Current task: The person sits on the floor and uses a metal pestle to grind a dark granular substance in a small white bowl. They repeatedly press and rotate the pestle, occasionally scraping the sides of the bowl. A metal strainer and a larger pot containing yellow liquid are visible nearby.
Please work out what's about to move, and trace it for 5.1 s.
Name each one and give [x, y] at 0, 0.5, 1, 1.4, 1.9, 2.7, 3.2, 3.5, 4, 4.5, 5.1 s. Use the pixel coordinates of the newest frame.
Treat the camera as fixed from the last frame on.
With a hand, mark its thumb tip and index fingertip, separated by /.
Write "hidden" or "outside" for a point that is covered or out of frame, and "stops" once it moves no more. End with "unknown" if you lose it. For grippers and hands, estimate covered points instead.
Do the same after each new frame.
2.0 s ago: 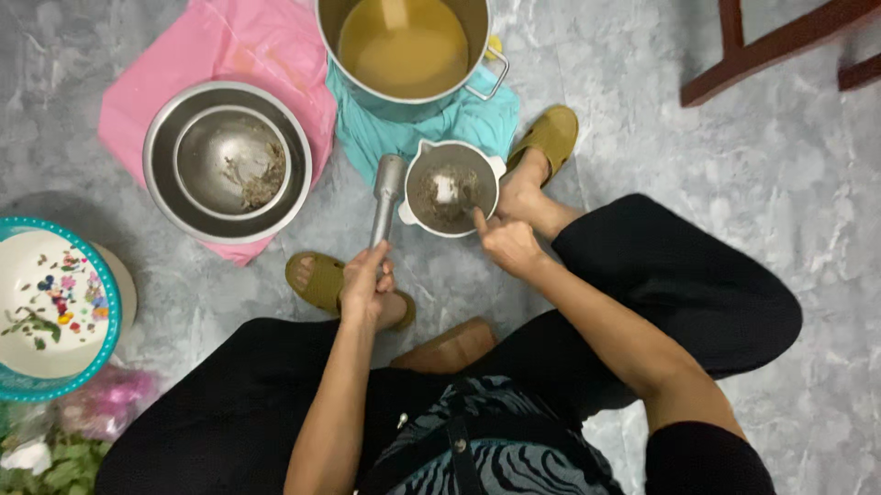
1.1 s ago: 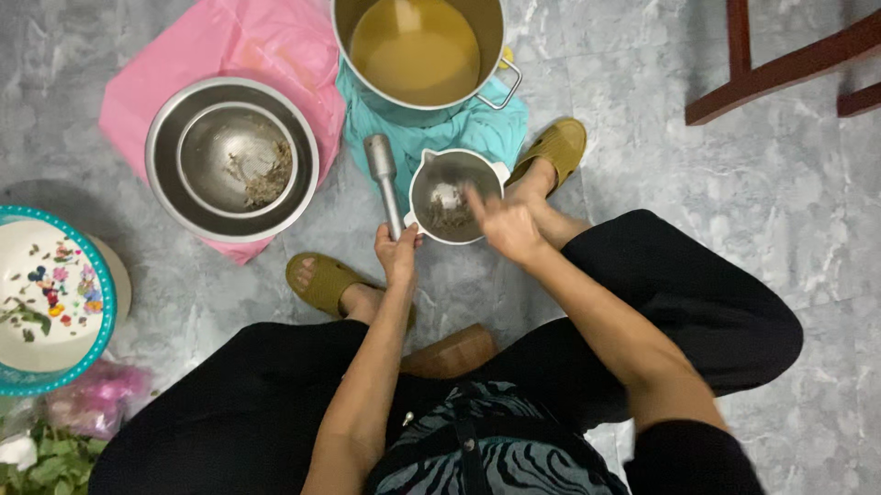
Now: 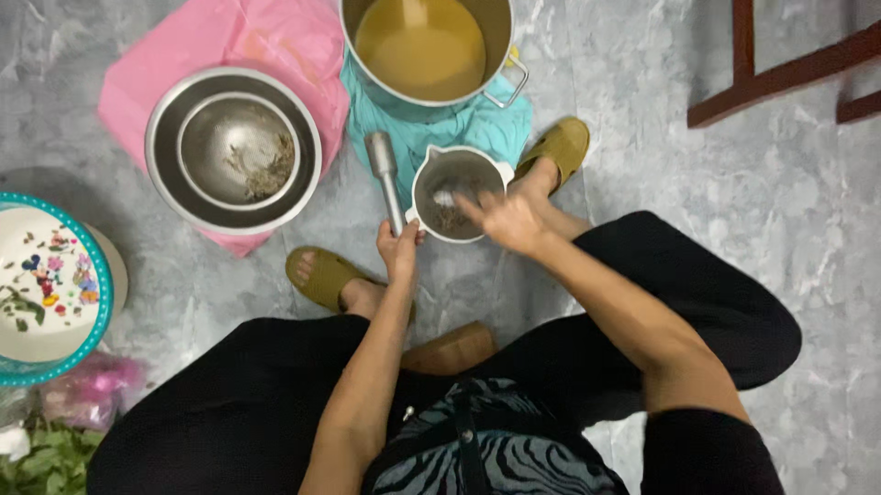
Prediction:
metal pestle: [388, 183] [387, 184] [391, 185] [392, 183] [397, 183] [178, 193] [185, 171] [220, 172] [245, 179] [237, 178] [176, 195]
metal spoon: [453, 198] [473, 216] [471, 196] [469, 215] [460, 216] [467, 218] [467, 223] [471, 221] [469, 220] [465, 208] [258, 121]
round metal strainer: [238, 150] [238, 150] [238, 150] [238, 150] [238, 150] [238, 150] [238, 150] [238, 150] [238, 150] [230, 160] [169, 168]
left hand: [416, 223]/[408, 225] [416, 222]/[407, 226] [417, 223]/[409, 227] [419, 223]/[411, 226] [416, 227]/[405, 227] [243, 212]/[235, 214] [234, 207]/[224, 208] [244, 214]/[232, 211] [214, 194]/[228, 204] [233, 207]/[245, 212] [167, 224]/[177, 227]
right hand: [490, 219]/[463, 197] [497, 253]/[482, 218] [494, 210]/[487, 190] [482, 240]/[476, 225] [475, 238]/[470, 229] [484, 236]/[483, 228] [482, 241]/[475, 230] [484, 238]/[479, 227] [482, 237]/[479, 223] [480, 226]/[471, 209] [300, 146]/[282, 121]

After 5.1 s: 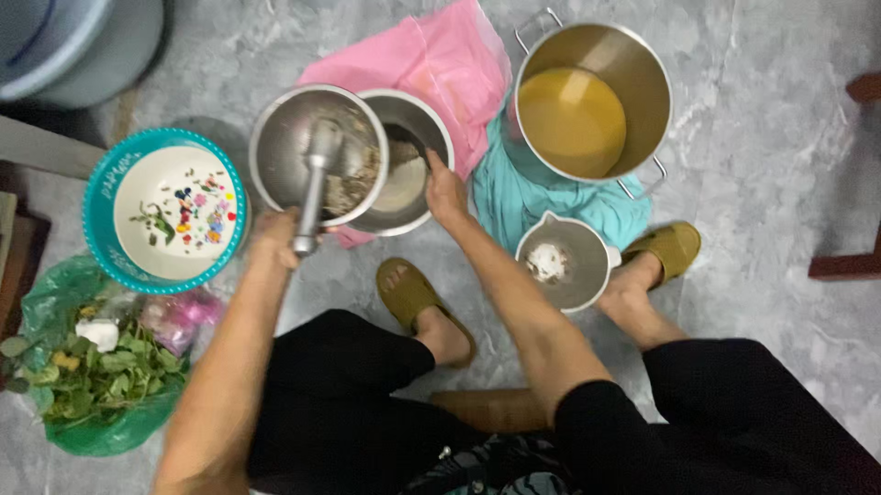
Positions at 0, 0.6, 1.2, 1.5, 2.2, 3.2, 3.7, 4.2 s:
metal pestle: [317, 182] [316, 170] [338, 177] [339, 178] [342, 180] [345, 176] [348, 177] [352, 177]
metal spoon: [413, 143] [562, 219] [555, 276] [561, 252] [554, 250] [562, 253] [561, 276] [567, 265]
round metal strainer: [318, 155] [316, 141] [331, 146] [332, 147] [334, 149] [339, 146] stops
left hand: [299, 204]/[304, 209] [303, 202]/[314, 207] [321, 202]/[327, 203] [323, 200]/[330, 206] [323, 202]/[331, 204] [325, 203]/[332, 201] [329, 203]/[335, 205] [334, 204]/[340, 202]
right hand: [439, 176]/[433, 149] [585, 253]/[578, 248] [586, 312]/[568, 279] [591, 278]/[567, 253] [573, 273]/[554, 259] [585, 263]/[564, 249] [578, 296]/[584, 302] [587, 285]/[584, 286]

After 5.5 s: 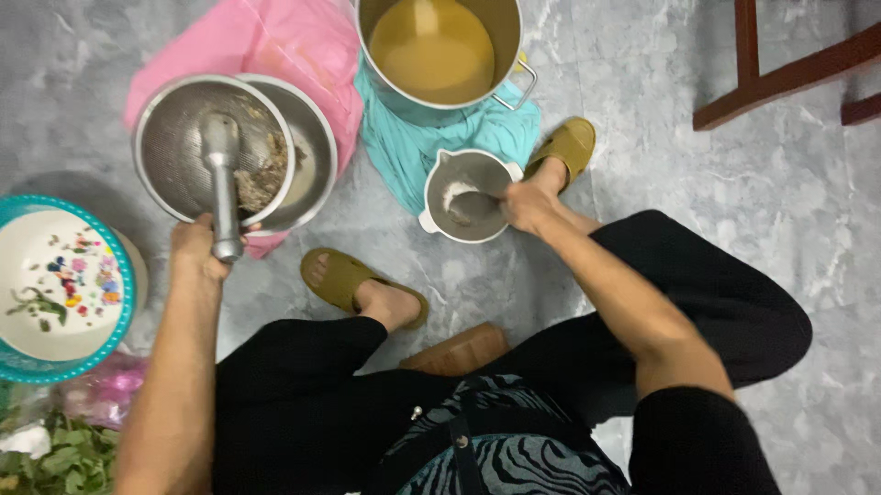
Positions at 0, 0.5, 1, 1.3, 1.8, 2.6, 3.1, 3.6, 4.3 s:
metal pestle: [223, 182] [192, 192] [200, 177] [199, 164] [325, 185] [342, 191] [337, 188] [358, 176] [367, 108]
metal spoon: [479, 205] [414, 185] [320, 172] [354, 137] [352, 148] [386, 193] [390, 153] [386, 186] [428, 195]
round metal strainer: [213, 153] [180, 169] [188, 149] [187, 137] [327, 156] [344, 164] [337, 160] [354, 179] [377, 180]
left hand: [210, 214]/[224, 216] [194, 217]/[206, 219] [195, 203]/[214, 203] [196, 194]/[212, 197] [312, 213]/[318, 207] [332, 219]/[328, 201] [333, 219]/[318, 203] [337, 225]/[328, 211] [351, 231]/[334, 198]
right hand: [512, 206]/[511, 198] [458, 173]/[440, 158] [367, 186]/[352, 161] [389, 157]/[387, 167] [424, 177]/[390, 151] [406, 175]/[399, 177] [352, 272]/[362, 270] [390, 183]/[403, 166] [391, 124]/[415, 45]

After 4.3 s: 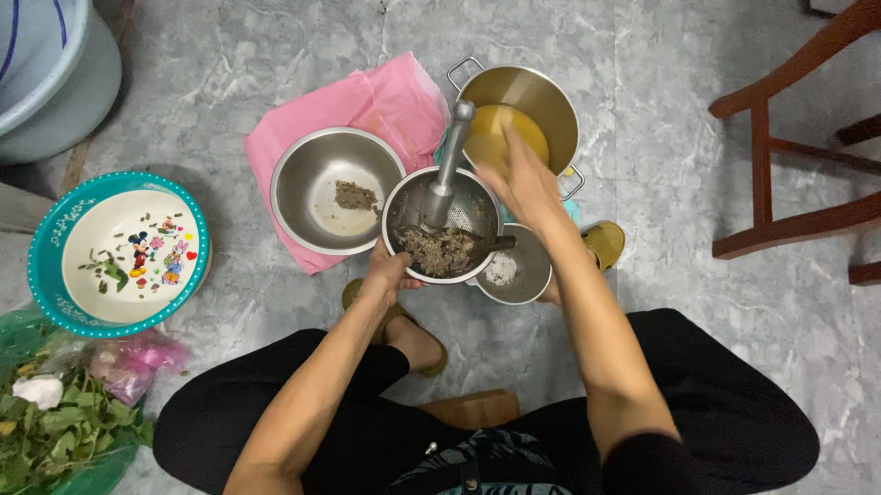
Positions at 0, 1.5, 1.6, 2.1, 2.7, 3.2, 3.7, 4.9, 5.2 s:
metal pestle: [449, 166] [449, 180] [451, 185] [479, 197] [492, 207] [461, 191] [470, 195] [460, 194] [490, 214]
metal spoon: [482, 245] [525, 249] [526, 245] [507, 229] [505, 247] [548, 259] [541, 238] [522, 251] [532, 277]
round metal strainer: [442, 224] [431, 199] [431, 205] [457, 214] [469, 221] [441, 209] [448, 213] [442, 213] [463, 230]
left hand: [410, 261]/[401, 233] [412, 239]/[393, 215] [410, 241]/[393, 216] [433, 252]/[425, 228] [437, 255]/[426, 232] [421, 249]/[403, 225] [426, 252]/[416, 233] [423, 255]/[406, 234] [434, 268]/[421, 237]
right hand: [477, 173]/[507, 122] [541, 260]/[540, 251] [551, 250]/[548, 251] [547, 249]/[543, 236] [543, 231]/[527, 237] [596, 268]/[580, 269] [594, 257]/[580, 252] [551, 268]/[560, 257] [527, 251]/[548, 208]

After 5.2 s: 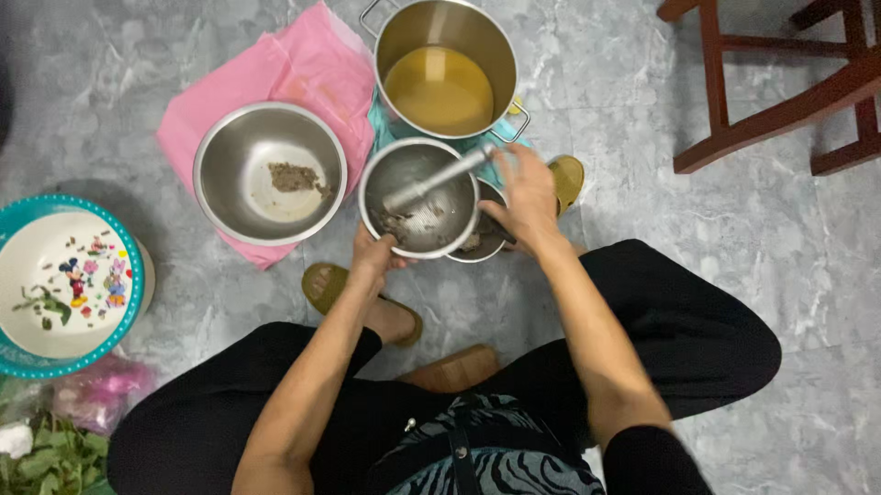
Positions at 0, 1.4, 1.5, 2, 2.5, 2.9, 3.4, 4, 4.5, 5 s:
metal pestle: [439, 177] [477, 309] [429, 275] [317, 183] [326, 183] stops
round metal strainer: [418, 198] [471, 221] [467, 216] [481, 212] [481, 195] stops
left hand: [394, 243]/[376, 212] [427, 209]/[421, 186] [427, 210]/[421, 186] [444, 223]/[429, 195] [434, 201]/[429, 173] [428, 202]/[424, 174] [426, 202]/[425, 174] [428, 204]/[425, 174] [427, 204]/[424, 177] [425, 206]/[420, 181]
right hand: [485, 209]/[498, 161] [493, 345]/[500, 353] [452, 316]/[458, 321] [340, 202]/[358, 202] [442, 296]/[441, 292] [433, 292]/[438, 284] [454, 269]/[451, 264] [412, 295]/[413, 286] [471, 254]/[476, 246] [478, 233]/[485, 234]

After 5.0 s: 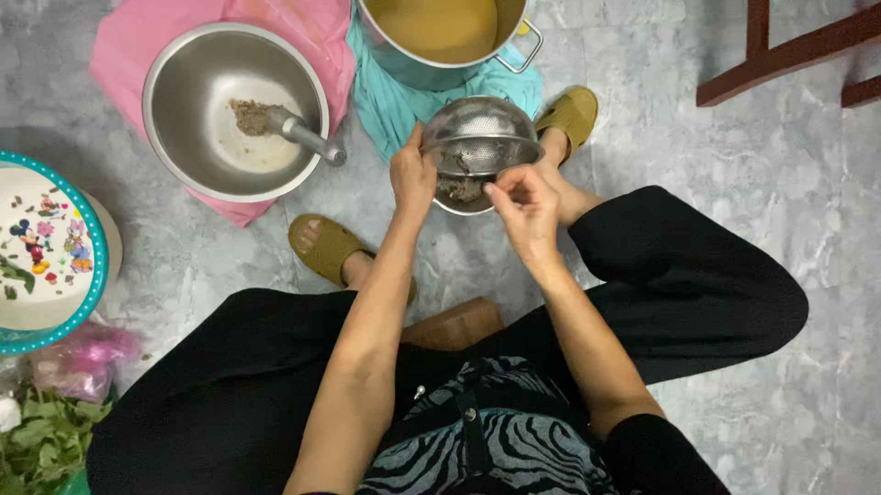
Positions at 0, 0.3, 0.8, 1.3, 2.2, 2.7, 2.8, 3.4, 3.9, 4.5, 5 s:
metal spoon: [505, 185] [505, 185] [505, 185] [500, 161] [515, 99] [511, 139] [498, 101] [538, 78] [541, 90] [523, 72] [547, 87]
round metal strainer: [482, 138] [478, 120] [455, 107] [434, 96] [451, 96] [473, 105] [478, 102] [478, 105] [470, 101] [474, 99] [477, 105]
left hand: [424, 153]/[417, 123] [418, 142]/[410, 115] [403, 142]/[391, 101] [393, 144]/[372, 110] [420, 152]/[406, 118] [439, 162]/[424, 118] [440, 163]/[427, 118] [438, 162]/[423, 111] [427, 153]/[406, 98] [428, 151]/[397, 86] [435, 145]/[403, 87]
right hand: [486, 185]/[494, 187] [479, 177]/[481, 170] [538, 156]/[540, 149] [514, 182]/[514, 177] [550, 143]/[549, 119] [525, 165]/[517, 132] [528, 150]/[515, 120] [535, 139]/[534, 103] [512, 174]/[540, 116] [515, 180]/[532, 110] [532, 162]/[543, 99]

